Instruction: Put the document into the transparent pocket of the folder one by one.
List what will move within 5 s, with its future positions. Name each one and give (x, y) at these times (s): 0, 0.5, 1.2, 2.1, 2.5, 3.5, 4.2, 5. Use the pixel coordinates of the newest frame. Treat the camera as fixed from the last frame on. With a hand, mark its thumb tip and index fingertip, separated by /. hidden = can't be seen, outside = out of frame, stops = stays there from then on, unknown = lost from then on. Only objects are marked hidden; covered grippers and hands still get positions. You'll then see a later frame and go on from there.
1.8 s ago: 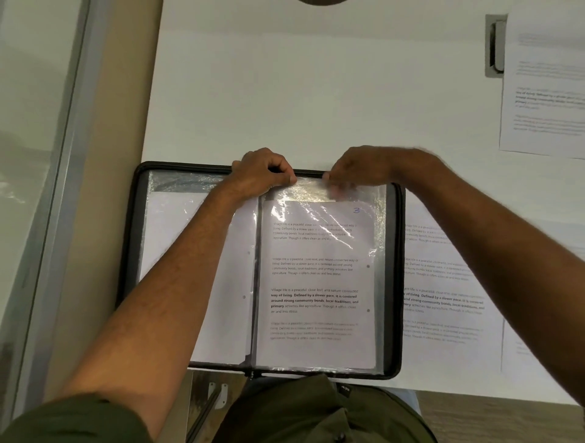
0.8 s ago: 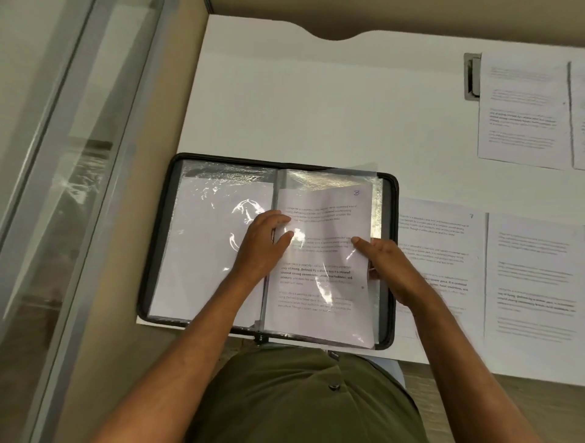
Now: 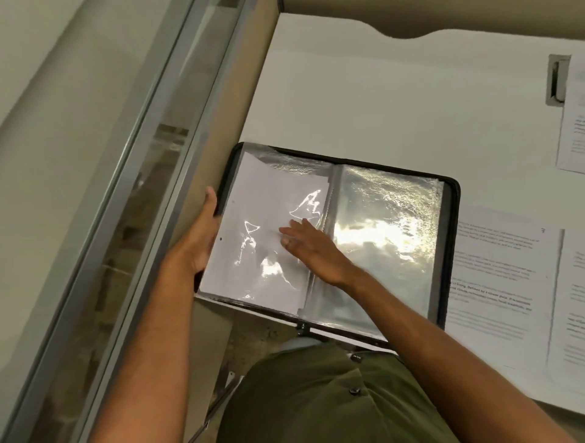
printed sheet numbered 4: (575, 114) (575, 114) (575, 114) outside outside outside (527, 167) (520, 137)
left hand: (216, 189)/(253, 214) (261, 243)/(243, 216) (432, 217)/(432, 194) outside/(574, 124) outside (529, 174)/(534, 168) (370, 217)/(370, 192) (374, 209)/(379, 200)
right hand: (283, 240)/(279, 229) (302, 263)/(295, 232) (478, 231)/(482, 215) outside outside outside (520, 194)/(525, 189) (503, 168)/(500, 169)

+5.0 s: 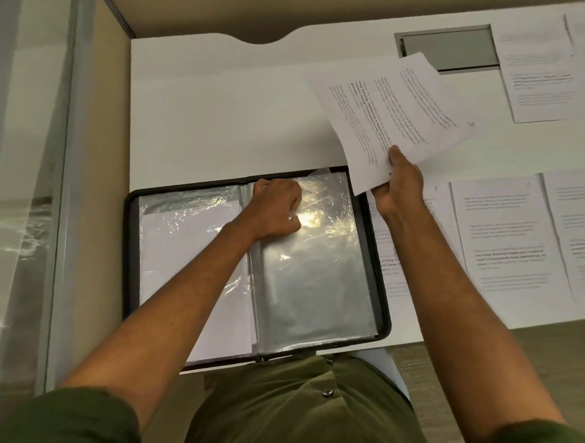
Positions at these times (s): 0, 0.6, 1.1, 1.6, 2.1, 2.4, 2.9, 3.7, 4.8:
printed sheet numbered 4: (388, 119) (382, 93) (343, 92) (310, 104) (307, 113) (308, 110) (299, 119) (287, 158) (294, 191)
left hand: (291, 220)/(292, 210) (294, 186)/(294, 189) (290, 183)/(291, 188) (284, 177)/(290, 182) (250, 185)/(257, 189) (237, 184)/(251, 182) (249, 168)/(250, 171) (248, 159)/(249, 167) (256, 167)/(254, 174)
right hand: (385, 150)/(384, 149) (361, 134)/(371, 129) (332, 137)/(344, 127) (320, 148)/(321, 135) (321, 151)/(319, 145) (325, 151)/(323, 143) (321, 157)/(315, 144) (314, 162)/(308, 157) (309, 155)/(314, 155)

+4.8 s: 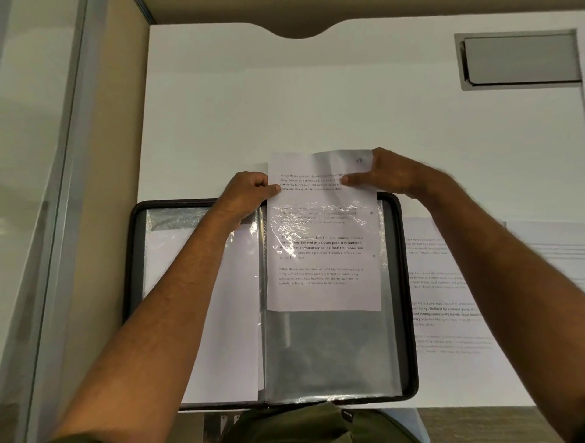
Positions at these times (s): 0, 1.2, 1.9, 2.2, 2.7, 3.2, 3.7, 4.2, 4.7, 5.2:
printed sheet numbered 4: (324, 230) (326, 274) (323, 313) (328, 310) (332, 298) (322, 298) (222, 310) (218, 298) (219, 296) (201, 301)
clear plastic pocket: (331, 300) (331, 298) (330, 301) (332, 300) (333, 285) (323, 285) (224, 290) (221, 283) (222, 281) (205, 287)
left hand: (279, 187)/(275, 193) (280, 203)/(278, 208) (290, 211)/(281, 212) (290, 208)/(280, 208) (286, 269)/(273, 230) (258, 292)/(259, 280) (149, 273)/(192, 277) (160, 292)/(159, 290) (176, 311)/(138, 287) (240, 295)/(230, 272)
right hand: (342, 179)/(348, 179) (328, 201)/(327, 201) (330, 237)/(327, 237) (317, 207)/(334, 225) (355, 237)/(377, 206) (346, 293)/(335, 295) (239, 292)/(215, 301) (224, 352)/(221, 313) (244, 343)/(227, 313) (279, 310)/(268, 294)

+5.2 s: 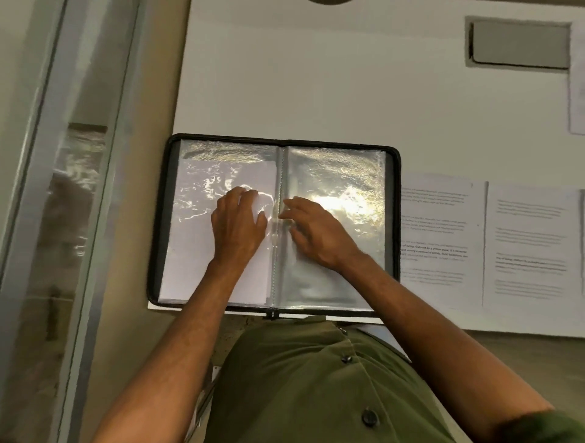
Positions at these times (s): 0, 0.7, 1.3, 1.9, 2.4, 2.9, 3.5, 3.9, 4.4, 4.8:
printed sheet numbered 5: (578, 78) (578, 78) (578, 78) (577, 88) (577, 97) (502, 109) (363, 112) (348, 121) (366, 134) (416, 116)
left hand: (260, 216)/(253, 196) (496, 168)/(495, 147) outside outside (581, 128)/outside (477, 160)/(489, 152) (320, 179)/(327, 167) (307, 180)/(312, 169) (318, 174)/(322, 166) (327, 179)/(321, 156)
right hand: (293, 229)/(284, 216) (540, 185)/(539, 171) outside outside outside (555, 198)/(549, 186) (417, 214)/(420, 204) (424, 199)/(411, 191) (394, 161)/(391, 154) (413, 146)/(419, 140)

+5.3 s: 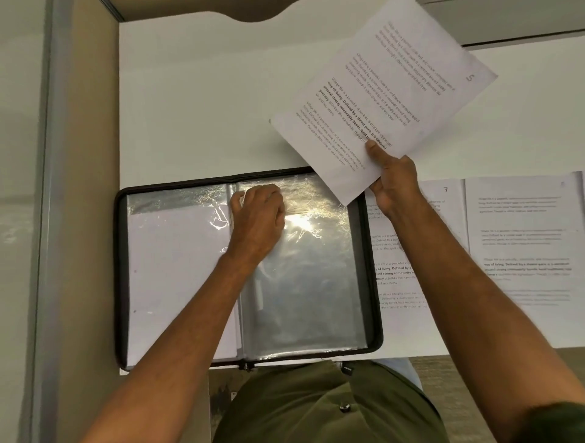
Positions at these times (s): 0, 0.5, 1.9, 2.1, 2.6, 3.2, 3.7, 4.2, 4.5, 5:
printed sheet numbered 5: (382, 100) (371, 74) (299, 95) (298, 96) (290, 100) (289, 104) (286, 110) (277, 134) (280, 144) (282, 164)
left hand: (276, 214)/(281, 211) (294, 203)/(287, 181) (290, 181)/(291, 186) (291, 180)/(293, 184) (294, 181)/(296, 184) (244, 187)/(249, 188) (232, 181)/(237, 179) (233, 159)/(239, 159) (234, 162)/(241, 163) (239, 163)/(236, 173)
right hand: (364, 146)/(371, 140) (355, 122)/(359, 118) (314, 135)/(316, 124) (313, 135)/(315, 124) (309, 135)/(311, 125) (309, 135)/(310, 126) (306, 138)/(306, 130) (303, 163)/(299, 150) (306, 149)/(303, 143) (305, 144)/(304, 145)

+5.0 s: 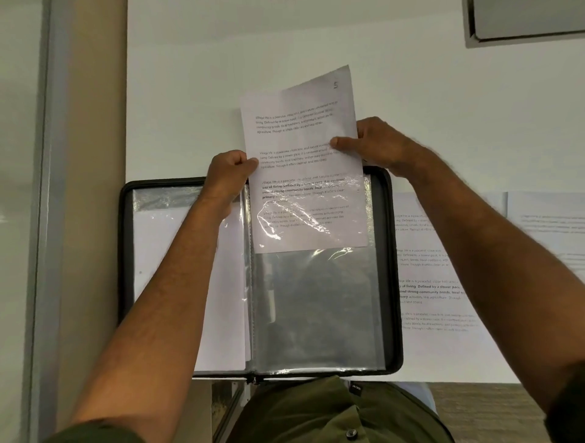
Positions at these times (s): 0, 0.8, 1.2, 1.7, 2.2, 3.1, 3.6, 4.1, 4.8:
printed sheet numbered 5: (304, 166) (308, 202) (310, 226) (308, 252) (310, 281) (311, 288) (308, 292) (263, 312) (181, 303)
clear plastic pocket: (316, 274) (315, 275) (316, 276) (314, 273) (311, 274) (311, 278) (308, 281) (262, 298) (180, 294)
left hand: (256, 161)/(252, 172) (260, 159)/(260, 167) (261, 164)/(250, 178) (264, 178)/(267, 168) (278, 189)/(272, 184) (282, 208)/(267, 180) (268, 284)/(259, 257) (218, 279)/(235, 270) (127, 295)/(146, 294)
right hand: (332, 145)/(329, 145) (330, 145)/(335, 148) (325, 148)/(323, 148) (317, 173)/(315, 174) (326, 184)/(320, 204) (324, 190)/(326, 172) (351, 256)/(363, 242) (326, 263)/(286, 266) (215, 341)/(211, 291)

